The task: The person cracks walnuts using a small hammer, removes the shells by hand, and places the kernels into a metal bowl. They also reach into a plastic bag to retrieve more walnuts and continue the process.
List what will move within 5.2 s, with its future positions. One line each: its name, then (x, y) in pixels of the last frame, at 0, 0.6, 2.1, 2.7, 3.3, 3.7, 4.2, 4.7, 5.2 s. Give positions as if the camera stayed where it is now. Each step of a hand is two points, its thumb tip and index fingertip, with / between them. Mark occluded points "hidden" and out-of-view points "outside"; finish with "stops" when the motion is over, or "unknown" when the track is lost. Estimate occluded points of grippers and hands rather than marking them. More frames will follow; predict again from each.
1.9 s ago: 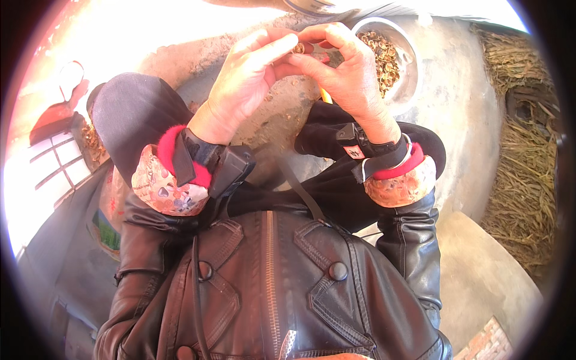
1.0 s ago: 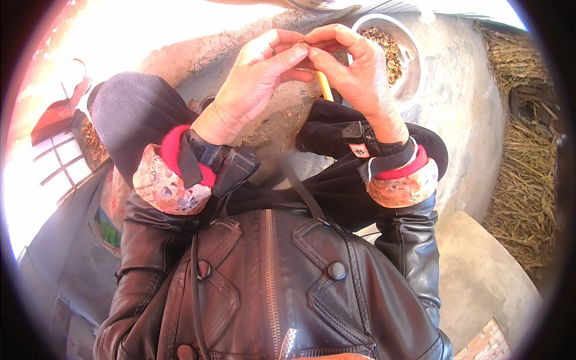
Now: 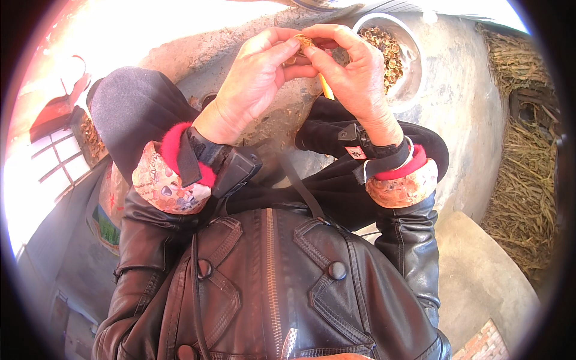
cracked walnut: (302, 43) (309, 42) (303, 51) (315, 48) (304, 48) (313, 49) stops
left hand: (293, 38)/(308, 36) (307, 54)/(314, 35) (297, 35)/(304, 41) (302, 30)/(318, 35) (295, 34)/(302, 40) (302, 44)/(310, 41) (304, 42)/(319, 45) stops
right hand: (307, 48)/(304, 31) (314, 41)/(306, 31) (309, 39)/(315, 45) (339, 35)/(329, 43) (304, 59)/(306, 39) (309, 60)/(307, 38) stops

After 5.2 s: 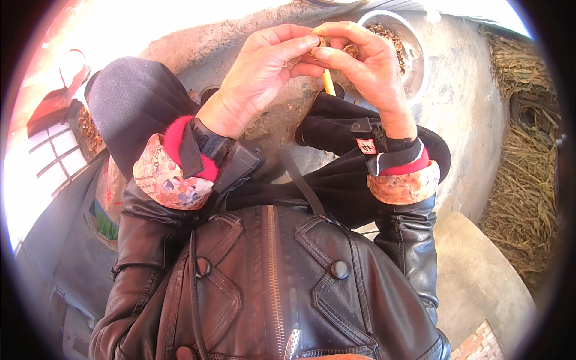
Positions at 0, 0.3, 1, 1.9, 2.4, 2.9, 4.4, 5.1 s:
cracked walnut: (321, 44) (319, 45) (322, 46) (320, 43) (307, 42) (317, 45) (321, 60) (324, 57)
left hand: (310, 37)/(324, 38) (310, 38)/(320, 41) (311, 36)/(323, 38) (304, 37)/(325, 34) (295, 37)/(318, 36) (307, 37)/(324, 40) (322, 51)/(328, 53) (318, 50)/(327, 51)
right hand: (317, 52)/(313, 36) (315, 56)/(314, 32) (316, 56)/(315, 32) (342, 48)/(325, 28) (388, 35)/(400, 19) (325, 53)/(323, 36) (326, 60)/(322, 46) (324, 61)/(323, 47)

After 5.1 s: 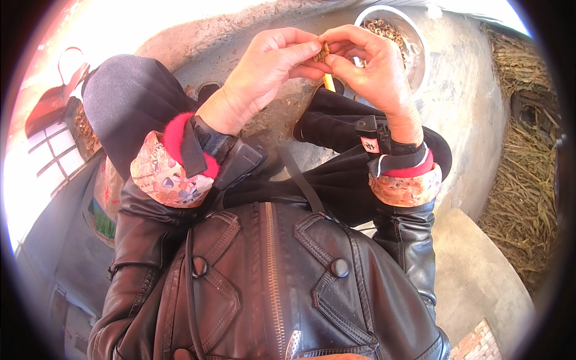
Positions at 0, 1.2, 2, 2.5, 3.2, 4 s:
cracked walnut: (323, 52) (321, 46) (302, 35) (287, 45) (290, 37) (279, 31)
left hand: (316, 44)/(326, 45) (303, 33)/(311, 36) (292, 22)/(301, 23) (280, 13)/(311, 19) (271, 10)/(304, 5) (275, 10)/(297, 6)
right hand: (323, 56)/(322, 41) (334, 52)/(328, 35) (307, 36)/(301, 18) (327, 20)/(322, 10) (304, 41)/(293, 26) outside

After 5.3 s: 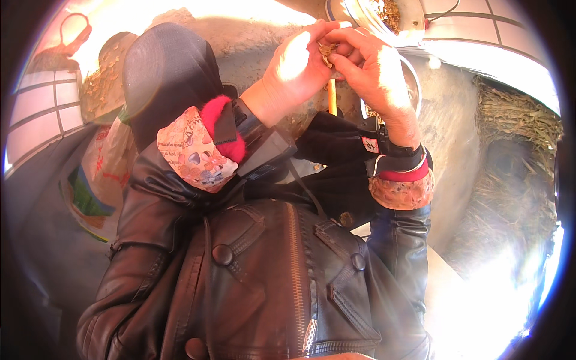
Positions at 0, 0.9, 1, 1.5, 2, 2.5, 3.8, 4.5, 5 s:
left hand: (316, 24)/(342, 25) (312, 27)/(345, 31) (313, 27)/(345, 32) (315, 33)/(342, 35) (302, 41)/(318, 47) (279, 47)/(282, 50) (217, 72)/(211, 68) (270, 19)/(265, 24) (30, 149)/(34, 136)
right hand: (336, 54)/(329, 40) (337, 62)/(331, 49) (337, 60)/(331, 49) (336, 56)/(339, 54) (390, 33)/(400, 21) (425, 118)/(421, 107) (291, 87)/(286, 74) (354, 86)/(355, 82) (431, 113)/(432, 106)

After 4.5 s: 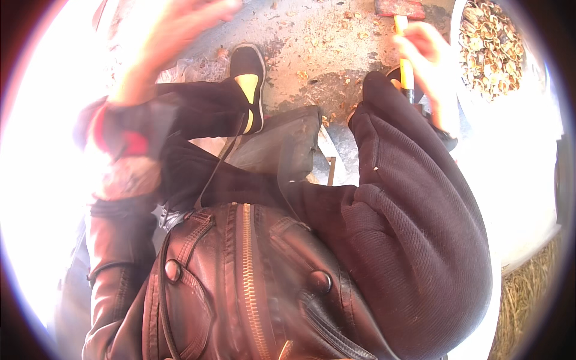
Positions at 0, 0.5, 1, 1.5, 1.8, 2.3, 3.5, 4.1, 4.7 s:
white and green woven plastic sack: (154, 154) (154, 154) (154, 154) (174, 149) (158, 160) (169, 167) (187, 152) (180, 157) (181, 174)
left hand: (215, 1)/(228, 2) (85, 158)/(87, 148) (182, 191)/(204, 189) (198, 173)/(210, 170) (170, 189)/(177, 190) (178, 190)/(186, 188) (203, 171)/(223, 169) (209, 131)/(224, 119) (211, 163)/(227, 168)
right hand: (396, 41)/(400, 35) (518, 89)/(519, 78) unknown

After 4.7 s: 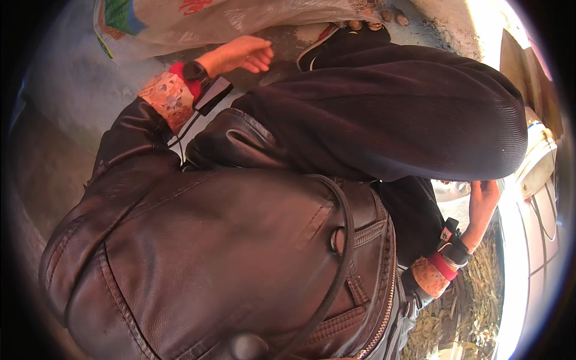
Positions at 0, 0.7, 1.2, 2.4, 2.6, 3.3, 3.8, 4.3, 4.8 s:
white and green woven plastic sack: (216, 18) outside outside outside outside outside outside outside outside
left hand: (271, 42)/(271, 57) (324, 16)/(321, 23) (395, 23)/(389, 22) (346, 10)/(350, 11) (333, 31)/(335, 32) (330, 2)/outside outside (302, 22)/(296, 8) (340, 3)/(325, 2)
right hand: (475, 172)/(479, 167) (473, 172)/(478, 163) (475, 174)/(481, 163) (473, 186)/(481, 175) (473, 189)/(481, 177) stops

